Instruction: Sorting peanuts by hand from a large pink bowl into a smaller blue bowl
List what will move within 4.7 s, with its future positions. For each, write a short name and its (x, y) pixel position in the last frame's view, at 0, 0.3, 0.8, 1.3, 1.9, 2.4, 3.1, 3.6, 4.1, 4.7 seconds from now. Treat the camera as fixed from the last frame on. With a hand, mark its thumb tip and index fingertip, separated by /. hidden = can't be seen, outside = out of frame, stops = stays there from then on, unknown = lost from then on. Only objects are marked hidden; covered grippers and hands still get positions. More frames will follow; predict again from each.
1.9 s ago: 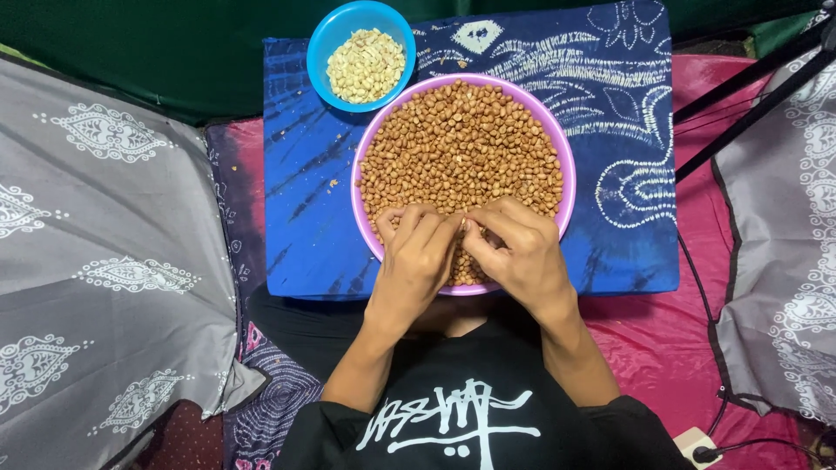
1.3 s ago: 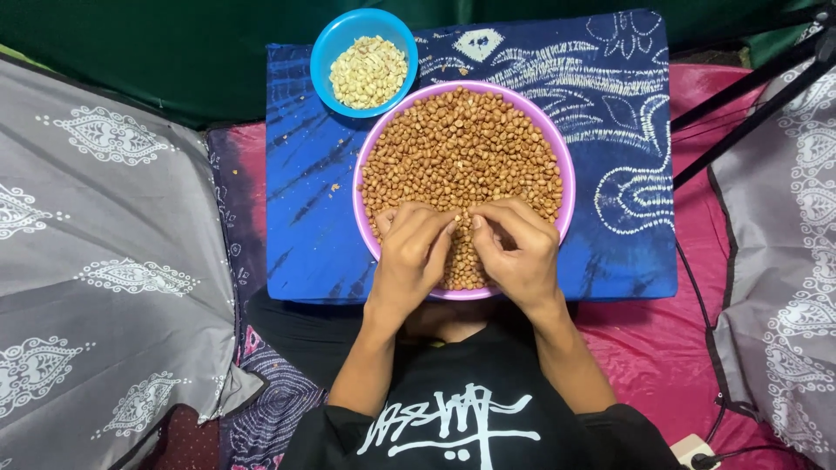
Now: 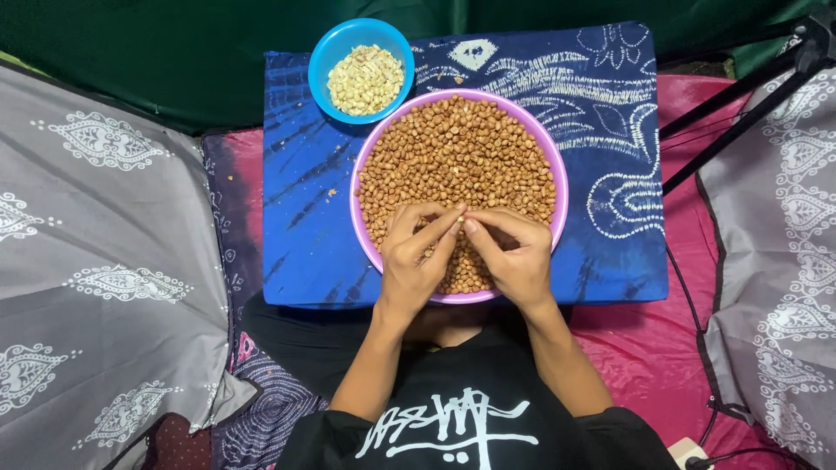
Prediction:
single peanut: (461, 218) (460, 221) (459, 226) (462, 231) (467, 237) (468, 238) (467, 236) (458, 224) stops
left hand: (458, 224)/(467, 208) (458, 226)/(461, 216) (458, 227)/(458, 222) (460, 232)/(462, 228) (465, 235)/(467, 232) (464, 235)/(467, 231) (463, 236)/(463, 234) (455, 226)/(455, 222) (462, 229)/(462, 225) (458, 234)/(460, 228)
right hand: (467, 223)/(461, 220) (468, 224)/(463, 222) (468, 228)/(464, 228) (469, 231)/(468, 232) (474, 223)/(471, 232) (475, 232)/(473, 237) (493, 220)/(488, 243) (472, 228)/(463, 226) stops

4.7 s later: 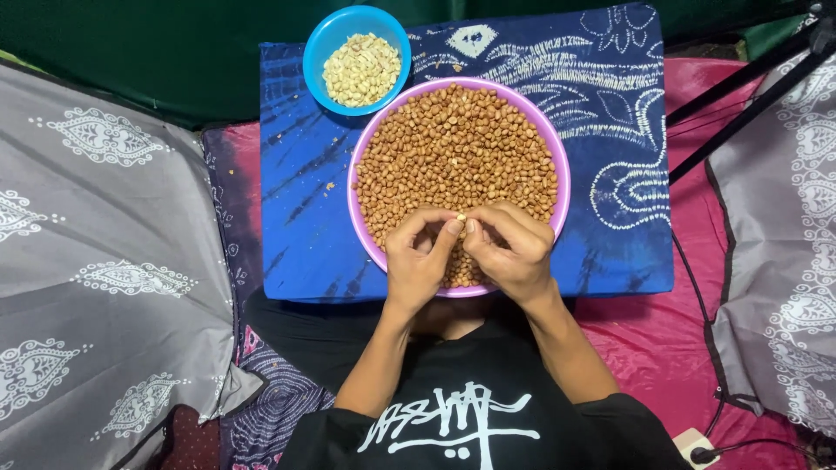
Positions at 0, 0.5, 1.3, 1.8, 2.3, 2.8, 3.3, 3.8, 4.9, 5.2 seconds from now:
left hand: (458, 224)/(460, 217) (459, 223)/(463, 217) (462, 227)/(462, 221) (465, 233)/(467, 229) (463, 232)/(465, 228) (466, 231)/(466, 226) (467, 229)/(468, 229) (467, 231)/(467, 233) (461, 235)/(465, 224) (460, 233)/(465, 223)

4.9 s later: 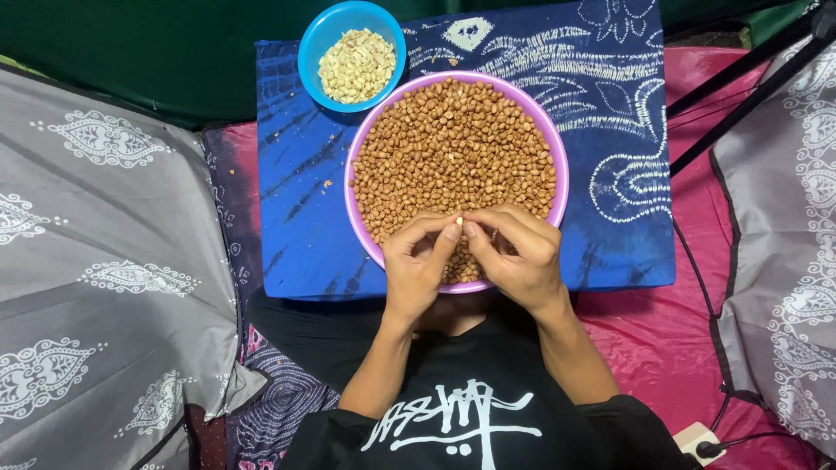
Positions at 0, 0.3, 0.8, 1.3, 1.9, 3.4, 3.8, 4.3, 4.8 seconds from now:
left hand: (458, 230)/(462, 220) (457, 229)/(463, 218) (454, 228)/(456, 217) (459, 234)/(459, 222) (457, 231)/(460, 218) (453, 227)/(458, 214) (457, 230)/(460, 215) (457, 235)/(462, 220) (438, 225)/(441, 212)

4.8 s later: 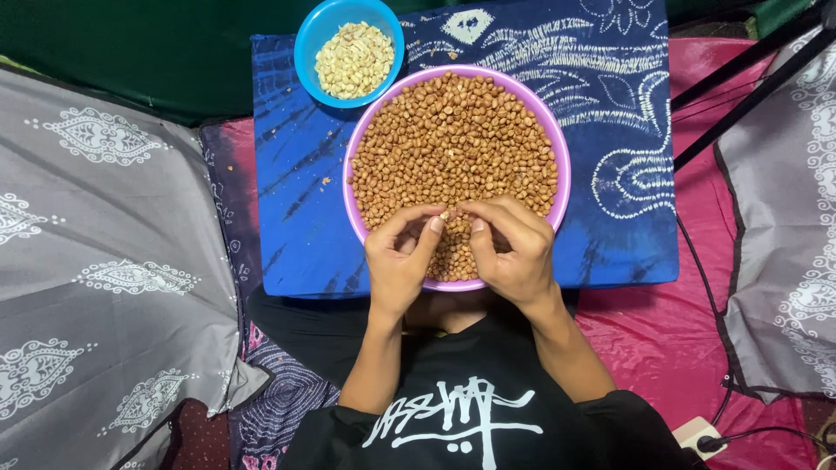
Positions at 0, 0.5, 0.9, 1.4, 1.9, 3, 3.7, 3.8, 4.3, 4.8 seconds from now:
single peanut: (444, 215) (448, 219) (449, 219) (451, 223) (447, 228) (453, 228) (448, 223) (450, 224) (454, 228) (456, 229)
left hand: (439, 222)/(443, 209) (445, 225)/(446, 212) (448, 225)/(450, 214) (448, 229)/(450, 221) (443, 232)/(447, 225) (453, 235)/(456, 224) (449, 231)/(445, 221) (449, 232)/(445, 223) (455, 234)/(451, 229) (454, 236)/(454, 227)
right hand: (478, 216)/(461, 208) (457, 220)/(457, 219) (457, 219)/(457, 221) (461, 222)/(457, 224) (457, 227)/(455, 229) (463, 221)/(459, 224) (461, 225)/(457, 222) (462, 225)/(458, 225) (461, 222)/(461, 228) (477, 218)/(472, 234)

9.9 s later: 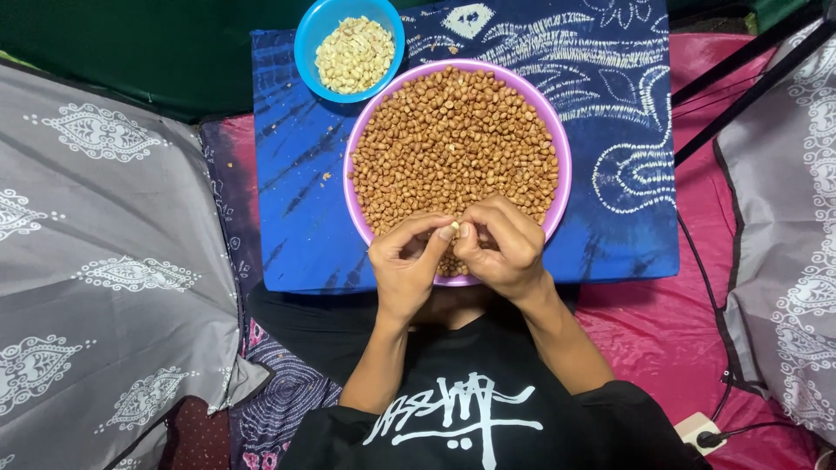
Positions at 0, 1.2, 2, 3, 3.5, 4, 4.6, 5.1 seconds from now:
single peanut: (455, 226) (452, 232) (458, 231) (460, 223) (463, 219) (456, 208) (458, 211) (456, 216)
right hand: (464, 215)/(459, 222) (464, 231)/(462, 233) (464, 229)/(464, 233) (466, 221)/(464, 221) (471, 206)/(469, 208) (466, 209)/(459, 211) stops

